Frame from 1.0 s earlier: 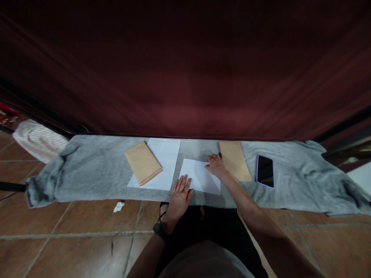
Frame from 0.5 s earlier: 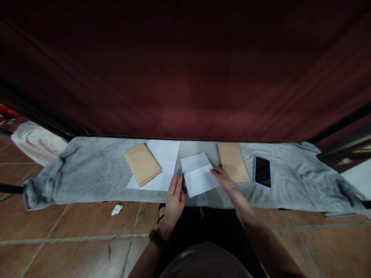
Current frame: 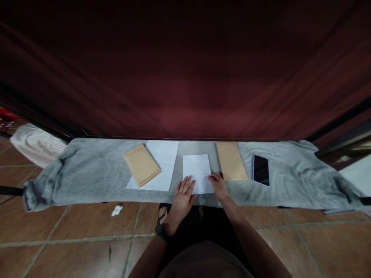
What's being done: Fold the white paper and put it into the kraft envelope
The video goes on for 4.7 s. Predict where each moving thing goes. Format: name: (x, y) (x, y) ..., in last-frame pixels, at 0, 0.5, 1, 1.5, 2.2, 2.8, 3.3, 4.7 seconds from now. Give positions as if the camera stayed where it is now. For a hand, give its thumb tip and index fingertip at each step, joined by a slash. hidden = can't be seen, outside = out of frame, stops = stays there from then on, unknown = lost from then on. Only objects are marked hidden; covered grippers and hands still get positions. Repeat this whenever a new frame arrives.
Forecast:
folded white paper: (197, 174) (197, 174) (197, 173) (197, 174) (199, 149) (198, 181) (195, 180) (195, 178)
left hand: (193, 194)/(195, 183) (193, 195)/(194, 183) (194, 195)/(195, 181) (185, 175)/(184, 171) (188, 158)/(187, 157) (181, 185)/(191, 184) (209, 180)/(208, 170) (184, 199)/(195, 187)
right hand: (209, 176)/(207, 176) (211, 182)/(211, 173) (201, 196)/(201, 182) (207, 195)/(207, 182) (213, 179)/(218, 167) (216, 195)/(207, 190) (212, 198)/(204, 188) (197, 184)/(195, 174)

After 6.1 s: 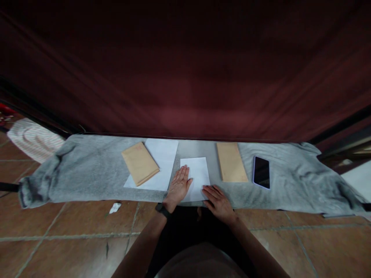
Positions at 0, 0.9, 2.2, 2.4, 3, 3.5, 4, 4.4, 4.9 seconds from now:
left hand: (191, 180)/(190, 168) (183, 200)/(186, 196) (181, 178)/(180, 179) (181, 176)/(180, 178) (181, 175)/(179, 175) stops
right hand: (205, 202)/(200, 192) (209, 202)/(204, 199) (208, 177)/(210, 179) (207, 175)/(211, 177) (207, 176)/(210, 175) (194, 189)/(194, 177) (193, 193)/(192, 180) stops

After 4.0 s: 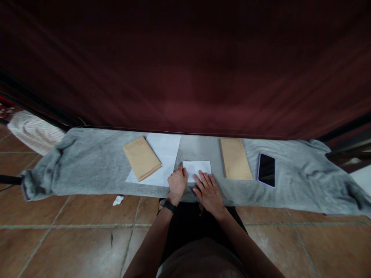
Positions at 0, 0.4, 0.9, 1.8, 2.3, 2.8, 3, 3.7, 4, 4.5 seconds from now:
left hand: (184, 171)/(180, 169) (184, 170)/(181, 170) (183, 170)/(181, 171) (202, 195)/(193, 178) (195, 192)/(186, 178) (200, 190)/(200, 177) (200, 187)/(201, 174) (193, 176)/(189, 164) (191, 176)/(187, 164) (194, 190)/(196, 176)
right hand: (195, 189)/(194, 177) (195, 189)/(194, 177) (196, 189)/(194, 177) (198, 188)/(197, 175) (205, 188)/(208, 175) (207, 188)/(208, 175) (205, 186)/(203, 174) (204, 176)/(205, 165) (209, 174)/(211, 164) (199, 191)/(198, 178)

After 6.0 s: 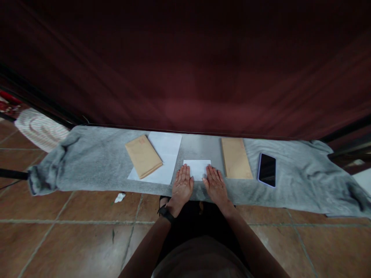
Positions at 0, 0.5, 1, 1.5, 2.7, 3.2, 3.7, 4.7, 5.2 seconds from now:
left hand: (191, 179)/(189, 167) (198, 175)/(199, 164) (192, 174)/(190, 162) (195, 174)/(189, 163) (207, 181)/(208, 171) (196, 176)/(195, 165) (190, 173)/(187, 163) (190, 164)/(188, 159) (192, 176)/(183, 163)
right hand: (205, 180)/(207, 169) (200, 174)/(199, 165) (204, 173)/(206, 162) (203, 176)/(206, 165) (212, 178)/(210, 167) (203, 178)/(201, 168) (204, 177)/(206, 166) (204, 176)/(201, 165) (213, 175)/(210, 171)

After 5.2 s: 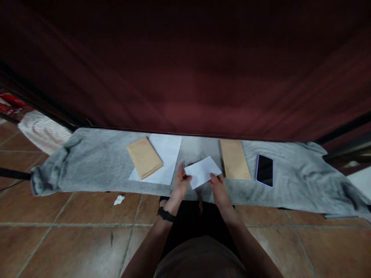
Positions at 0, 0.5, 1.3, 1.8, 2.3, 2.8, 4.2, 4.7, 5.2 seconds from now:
left hand: (192, 177)/(183, 164) (185, 172)/(185, 158) (199, 181)/(200, 170) (203, 194)/(198, 177) (198, 190)/(194, 176) (207, 187)/(202, 172) (200, 184)/(197, 171) (206, 183)/(206, 170) (196, 177)/(195, 164)
right hand: (212, 175)/(210, 171) (213, 179)/(214, 170) (204, 187)/(202, 176) (206, 190)/(207, 177) (209, 191)/(210, 178) (210, 191)/(210, 178) (207, 182)/(208, 171) (209, 183)/(208, 171) (207, 180)/(208, 169)

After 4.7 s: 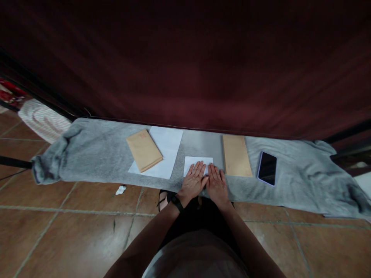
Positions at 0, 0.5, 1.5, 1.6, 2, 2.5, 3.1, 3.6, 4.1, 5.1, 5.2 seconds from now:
left hand: (206, 178)/(206, 165) (196, 172)/(195, 159) (195, 172)/(194, 160) (194, 171)/(192, 159) (198, 170)/(196, 159) (202, 171)/(198, 159) (193, 170)/(189, 159) (193, 170)/(189, 159) (203, 189)/(201, 174) (193, 186)/(187, 173) (192, 185)/(186, 172)
right hand: (208, 179)/(208, 167) (206, 176)/(208, 165) (204, 170)/(208, 160) (204, 170)/(209, 160) (205, 170)/(210, 160) (205, 170)/(210, 159) (205, 170)/(210, 159) (198, 185)/(199, 173) (200, 189)/(198, 175) (208, 187)/(211, 174) (209, 186)/(212, 174)

